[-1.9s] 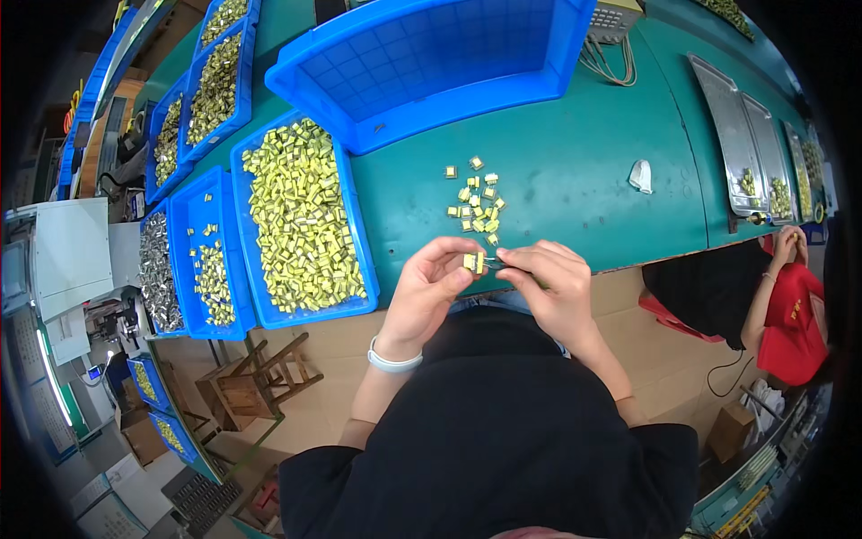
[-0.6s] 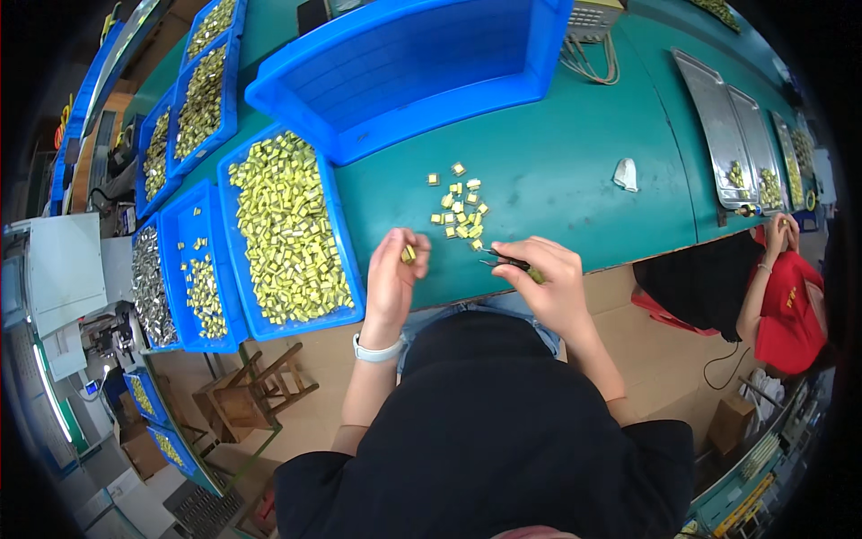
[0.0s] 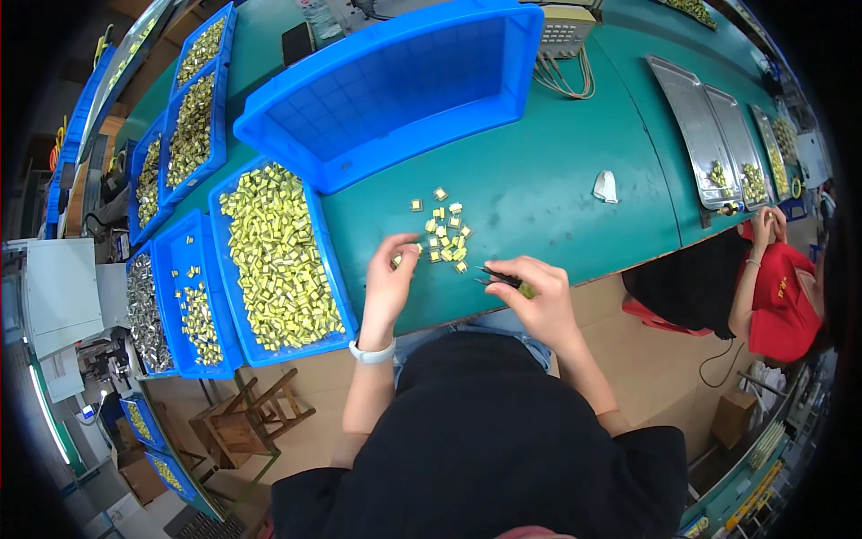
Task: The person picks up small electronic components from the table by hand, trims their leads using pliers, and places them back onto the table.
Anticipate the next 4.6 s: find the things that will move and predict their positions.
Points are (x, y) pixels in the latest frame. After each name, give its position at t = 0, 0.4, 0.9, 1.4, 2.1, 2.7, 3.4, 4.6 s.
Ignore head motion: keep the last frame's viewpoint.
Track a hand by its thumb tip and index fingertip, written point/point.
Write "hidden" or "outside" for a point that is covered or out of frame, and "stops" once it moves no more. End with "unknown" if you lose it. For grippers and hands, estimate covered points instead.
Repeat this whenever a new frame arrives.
small cutting pliers with green handle: (506, 279) (493, 283) (491, 289) (486, 290) (487, 290) (480, 295) (515, 281) (485, 290)
small yellow electronic component: (397, 261) (421, 279) (426, 285) (428, 285) hidden hidden hidden hidden
small yellow electronic component: (418, 249) (438, 276) (446, 285) (444, 286) (439, 290) (444, 296) hidden hidden
small yellow electronic component: (431, 225) (431, 225) (431, 225) (431, 225) (431, 225) (431, 225) (431, 222) (443, 281)
left hand: (416, 246)/(416, 242) (434, 288)/(433, 257) (443, 296)/(443, 267) (443, 295)/(441, 268) (425, 275)/(452, 272) (433, 277)/(446, 284) (425, 228)/(421, 216) (427, 285)/(437, 265)
right hand: (490, 287)/(490, 264) (475, 294)/(477, 268) (476, 297)/(478, 278) (476, 295)/(477, 280) (477, 297)/(481, 278) (472, 303)/(473, 285) (501, 286)/(503, 264) (471, 295)/(472, 276)

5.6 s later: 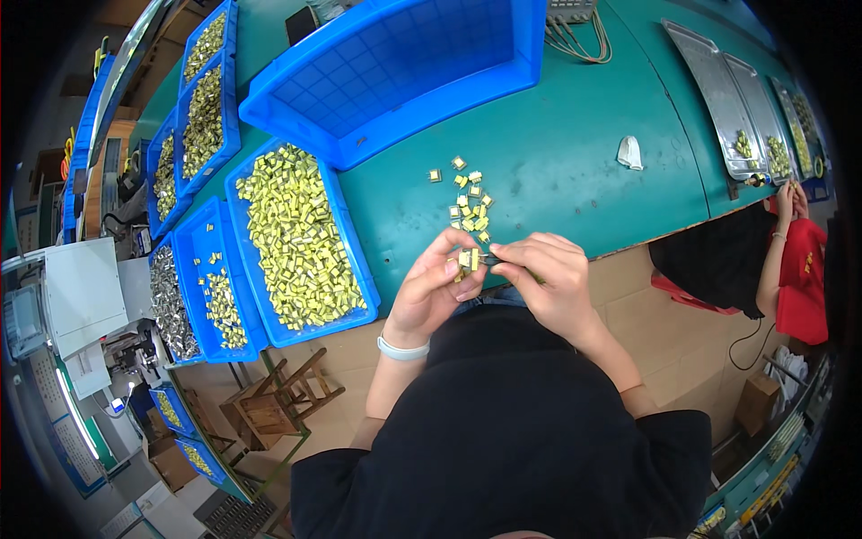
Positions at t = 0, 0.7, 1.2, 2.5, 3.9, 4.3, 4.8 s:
small cutting pliers with green handle: (506, 263) (501, 264) (493, 254) (528, 248) (498, 258) (493, 257) (507, 250)
small yellow electronic component: (469, 259) (458, 266) (443, 255) hidden hidden hidden hidden
small yellow electronic component: (435, 175) (435, 175) (435, 175) (471, 234) (461, 252) (456, 253) (455, 248)
left hand: (452, 265)/(469, 243) (438, 244)/(468, 274) (426, 222)/(451, 248) (457, 230)/(465, 217) (445, 224)/(467, 257) (441, 226)/(465, 254) (433, 229)/(465, 246)
right hand: (497, 269)/(499, 254) (494, 273)/(495, 250) (486, 264)/(485, 243) (511, 253)/(513, 230) (494, 263)/(496, 248) (492, 263)/(495, 251) (498, 260)/(501, 244)

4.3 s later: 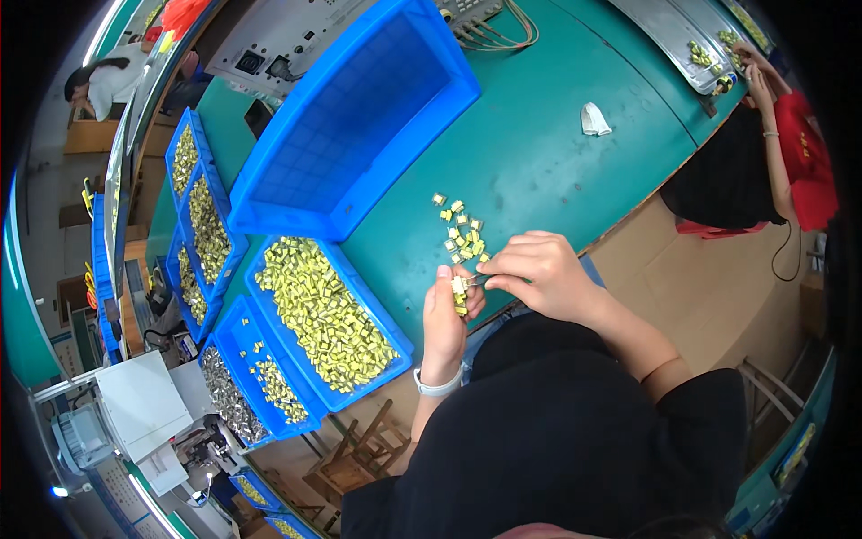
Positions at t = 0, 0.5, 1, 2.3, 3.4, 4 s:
small cutting pliers with green handle: (490, 279) (501, 268) (530, 253) (505, 275) (503, 271) (494, 290)
small yellow electronic component: (455, 257) (455, 257) (448, 265) (455, 281) (454, 278) (453, 302)
left hand: (437, 265)/(468, 283) (431, 270)/(465, 275) (461, 268)/(448, 255) (445, 284)/(452, 267) (432, 278)/(456, 271) (429, 284)/(461, 306)
right hand: (491, 284)/(489, 273) (495, 279)/(493, 264) (517, 264)/(516, 247) (492, 288)/(489, 270) (491, 284)/(486, 265) (488, 299)/(485, 282)

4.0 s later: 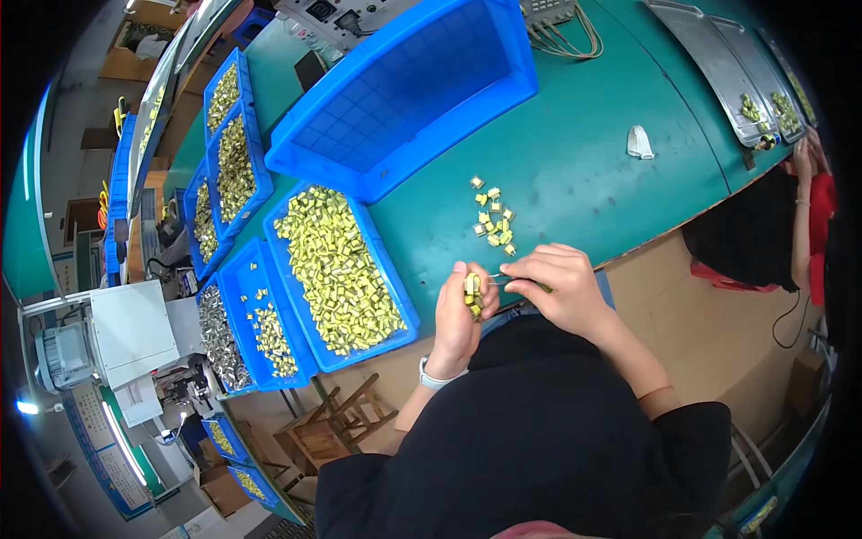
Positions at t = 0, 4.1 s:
small yellow electronic component: (473, 284) (473, 253)
left hand: (453, 261)/(480, 290) (470, 263)/(473, 248)

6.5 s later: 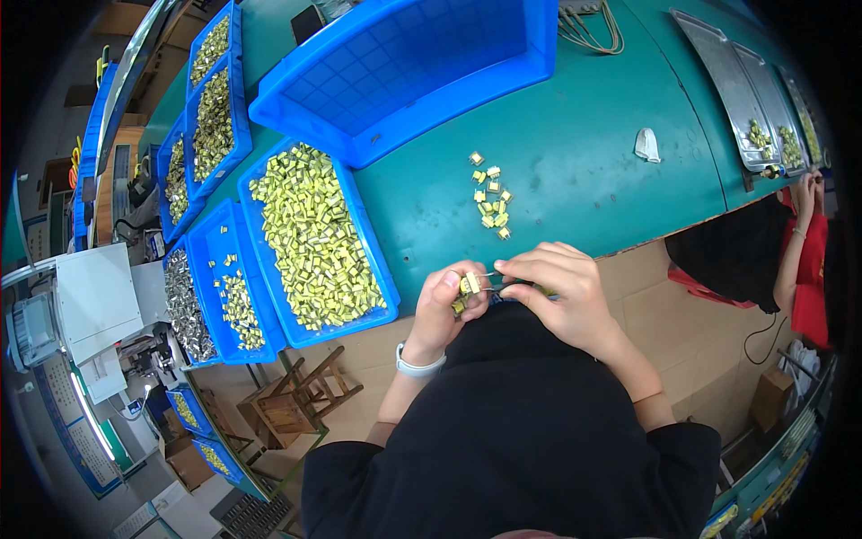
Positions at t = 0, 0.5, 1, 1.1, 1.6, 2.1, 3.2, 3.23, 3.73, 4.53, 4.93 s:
small cutting pliers with green handle: (512, 280) (508, 281) (567, 244) (569, 243) (568, 240) (534, 255) (534, 258) (535, 258) (533, 267) (550, 249) (534, 257)
small yellow electronic component: (470, 283) (423, 276) hidden hidden hidden hidden hidden hidden hidden hidden hidden
small yellow electronic component: hidden hidden hidden hidden (469, 211) (483, 245) (488, 253) (486, 253) (491, 270) (478, 257) (472, 251)
small yellow electronic component: hidden hidden hidden hidden hidden hidden hidden hidden (481, 231) (477, 232) (488, 247)
left hand: (447, 267)/(480, 288) (399, 269)/(427, 278) (436, 216)/(436, 172) (454, 198)/(473, 154) (471, 222)/(475, 194) (486, 257)/(479, 229) (480, 257)/(499, 236) (473, 255)/(500, 236) (470, 253)/(506, 239) (477, 237)/(473, 225) (488, 255)/(482, 231)
right hand: (506, 292)/(503, 268) (503, 289)/(500, 269) (549, 251)/(548, 225) (554, 250)/(552, 225) (553, 247)/(555, 220) (523, 262)/(522, 242) (526, 264)/(528, 248) (526, 265)/(528, 247) (519, 279)/(517, 256) (536, 257)/(532, 233) (521, 264)/(521, 244)

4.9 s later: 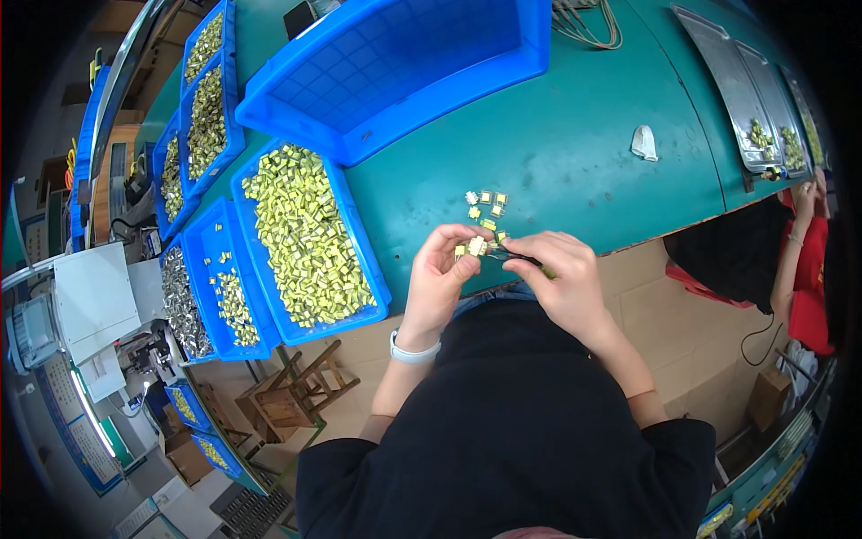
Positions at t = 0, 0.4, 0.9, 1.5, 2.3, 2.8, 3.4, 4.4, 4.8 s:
small cutting pliers with green handle: (524, 257) (515, 256) (517, 259) (514, 267) (534, 226) (521, 234) (507, 243) (498, 252) (496, 254)
small yellow electronic component: (477, 247) (481, 252) (482, 254) (480, 266) hidden hidden hidden hidden hidden
left hand: (477, 255)/(472, 230) (485, 266)/(473, 241) (478, 263)/(476, 241) (458, 252)/(485, 252) (478, 248)/(471, 234) (462, 237)/(471, 242) (469, 253)/(475, 228) (452, 241)/(479, 253) (452, 243)/(478, 258)
right hand: (510, 265)/(510, 244) (511, 264)/(514, 250) (512, 266)/(516, 253) (507, 275)/(508, 256) (528, 234)/(522, 213) (512, 240)/(506, 220) (504, 253)/(504, 232) (500, 258)/(499, 244) (500, 260)/(498, 245)

